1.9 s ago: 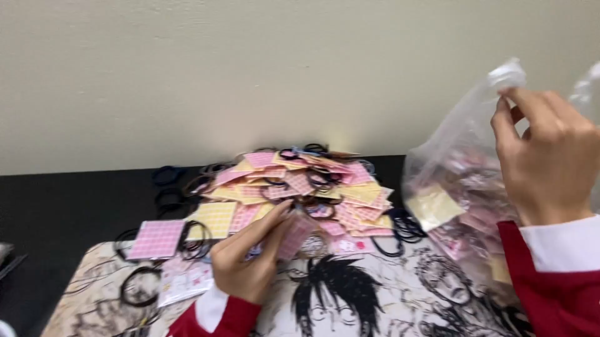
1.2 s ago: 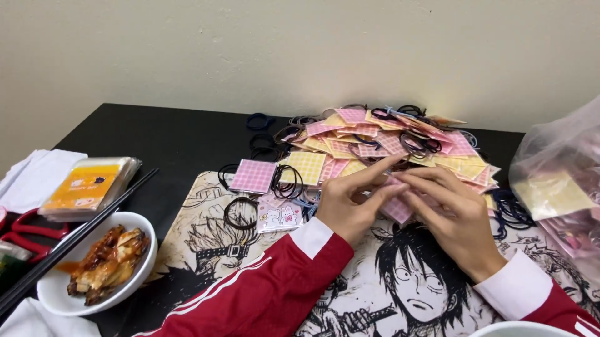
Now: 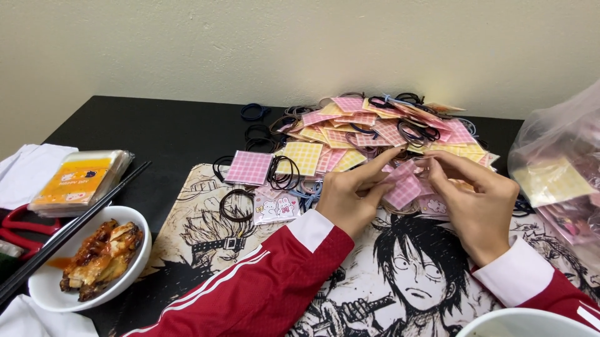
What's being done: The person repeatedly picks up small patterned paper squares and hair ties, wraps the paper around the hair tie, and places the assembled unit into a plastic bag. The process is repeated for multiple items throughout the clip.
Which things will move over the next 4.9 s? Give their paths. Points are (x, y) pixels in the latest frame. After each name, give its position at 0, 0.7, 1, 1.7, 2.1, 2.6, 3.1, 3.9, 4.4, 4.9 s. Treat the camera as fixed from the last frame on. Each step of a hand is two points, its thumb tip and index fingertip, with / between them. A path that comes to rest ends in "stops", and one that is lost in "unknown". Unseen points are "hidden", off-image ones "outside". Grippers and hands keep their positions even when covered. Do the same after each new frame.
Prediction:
pink checkered packet: (403, 185) (364, 172) (360, 171) (360, 170) (361, 169) (360, 172) (362, 173) (371, 178) stops
brown hair tie: hidden hidden hidden (401, 167) (402, 158) (412, 165) (398, 196) (406, 186) stops
left hand: (385, 188)/(397, 149) (389, 168)/(391, 157) (388, 165)/(388, 169) (387, 168)/(380, 155) (384, 166)/(384, 165) (388, 177)/(379, 157) (381, 179)/(379, 162) (396, 184)/(390, 165) (396, 185)/(387, 159) (394, 186)/(385, 161)
right hand: (432, 166)/(434, 148) (401, 185)/(400, 162) (393, 196)/(392, 183) (411, 183)/(412, 168) (415, 168)/(417, 154) (428, 166)/(429, 151) (394, 189)/(392, 176) (398, 171)/(402, 163) (396, 177)/(402, 163) (400, 182)/(403, 171)

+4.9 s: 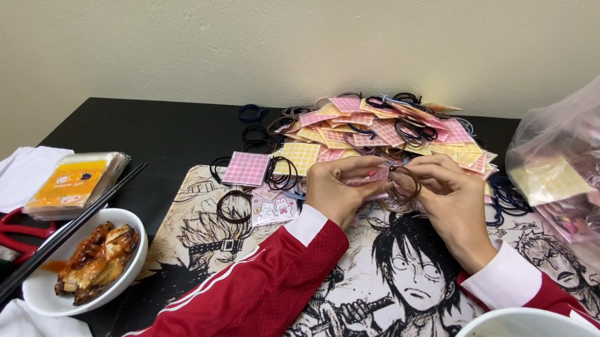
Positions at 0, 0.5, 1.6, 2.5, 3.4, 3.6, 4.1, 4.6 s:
pink checkered packet: (373, 178) (373, 179) (385, 173) (392, 175) (397, 175) (397, 175) (395, 170) (391, 169)
brown hair tie: (404, 183) (403, 180) (415, 167) hidden hidden hidden hidden hidden
left hand: (393, 187)/(383, 162) (398, 190)/(390, 162) (396, 173)/(389, 160) (394, 168)/(386, 157) (392, 177)/(387, 162) (389, 178)/(385, 162) (391, 170)/(384, 153) (387, 174)/(382, 164)
right hand: (399, 183)/(402, 172) (396, 176)/(399, 172) (398, 168)/(390, 177) (405, 169)/(394, 161) (393, 180)/(384, 174) (394, 180)/(384, 179) (388, 191)/(384, 176) (419, 170)/(420, 147)

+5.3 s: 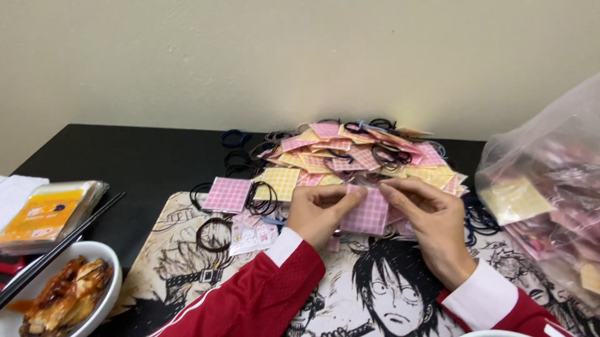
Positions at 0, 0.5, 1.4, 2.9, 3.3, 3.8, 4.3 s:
pink checkered packet: (365, 210) (363, 202) (368, 197) (369, 197) (365, 203) (436, 188) outside
left hand: (364, 192)/(364, 191) (357, 187)/(359, 184) (367, 202)/(365, 187) (371, 204)/(364, 186) (362, 190)/(359, 184) (363, 193)/(365, 188) (381, 236)/(387, 219)
right hand: (386, 195)/(386, 181) (395, 192)/(396, 179) (393, 190)/(389, 182) (389, 197)/(390, 177) (385, 197)/(380, 193) (449, 174)/(442, 170) outside

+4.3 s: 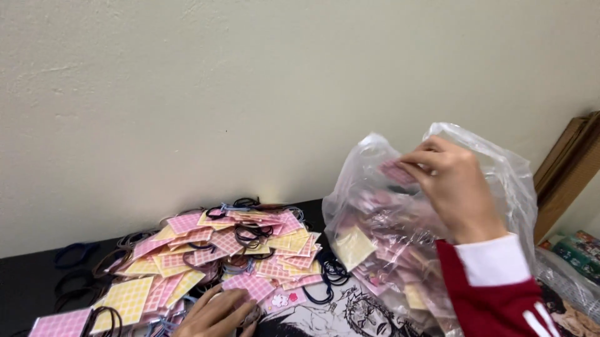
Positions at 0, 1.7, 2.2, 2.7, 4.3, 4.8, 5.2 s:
pink checkered packet: (248, 286) (248, 286) (248, 286) (248, 286) (255, 290) (246, 288) (224, 282)
left hand: (255, 321)/(255, 301) (246, 322)/(252, 300) (235, 322)/(249, 300) (233, 325)/(248, 301) (239, 306)/(246, 297) (232, 296)/(241, 286) (212, 284)/(208, 267)
right hand: (402, 175)/(403, 160) (524, 253)/(527, 271) unknown

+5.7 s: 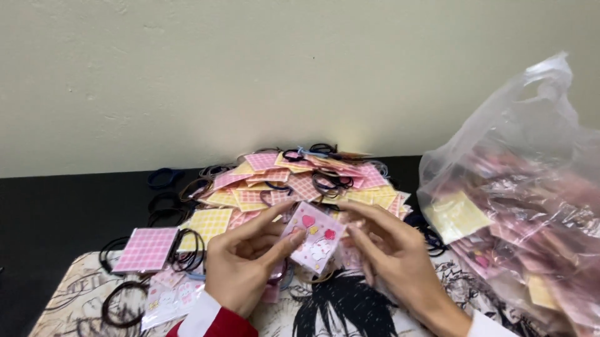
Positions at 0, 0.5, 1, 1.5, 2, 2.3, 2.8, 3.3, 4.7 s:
pink checkered packet: (312, 237) (336, 227) (308, 222) (314, 229) (320, 237) (320, 235) (313, 226) (272, 231) (271, 222)
tan hair tie: (314, 271) (314, 271) (314, 271) (314, 271) (314, 271) (314, 271) (314, 271) (314, 271) (311, 212)
left hand: (304, 234)/(294, 198) (315, 251)/(321, 226) (311, 242)/(307, 234) (313, 244)/(324, 230) (315, 252)/(325, 228) (307, 243)/(318, 225) (299, 235)/(306, 224) (293, 223)/(294, 214) (298, 228)/(290, 209)
right hand: (357, 235)/(345, 202) (335, 237)/(328, 225) (331, 232)/(328, 218) (327, 237)/(321, 213) (335, 236)/(330, 217) (344, 223)/(342, 204) (350, 218)/(346, 200) (319, 245)/(317, 236) (302, 233)/(301, 210)

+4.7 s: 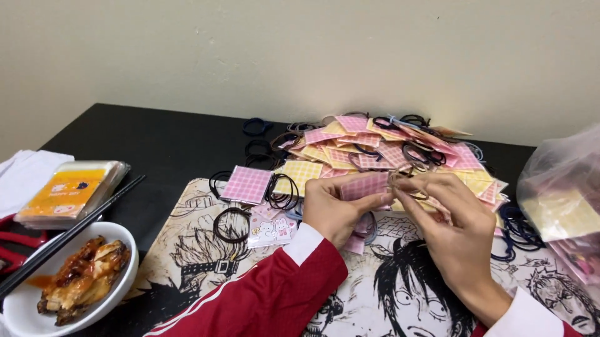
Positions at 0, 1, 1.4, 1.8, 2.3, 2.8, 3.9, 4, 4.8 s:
pink checkered packet: (364, 186) (365, 193) (363, 195) (364, 195) (368, 200) (382, 183) (394, 185) (396, 188) (393, 209)
left hand: (393, 197)/(383, 178) (397, 205)/(386, 183) (397, 205)/(391, 185) (396, 207)/(388, 191) (396, 211)/(389, 190) (389, 191)/(387, 178) (383, 188)/(392, 184) (387, 189)/(396, 188) (404, 212)/(402, 196)
right hand: (398, 201)/(403, 179) (398, 203)/(400, 184) (392, 207)/(388, 189) (400, 201)/(400, 182) (389, 211)/(385, 195) (411, 191)/(399, 181) (400, 196)/(390, 210) (398, 199)/(385, 196) (415, 194)/(423, 165)

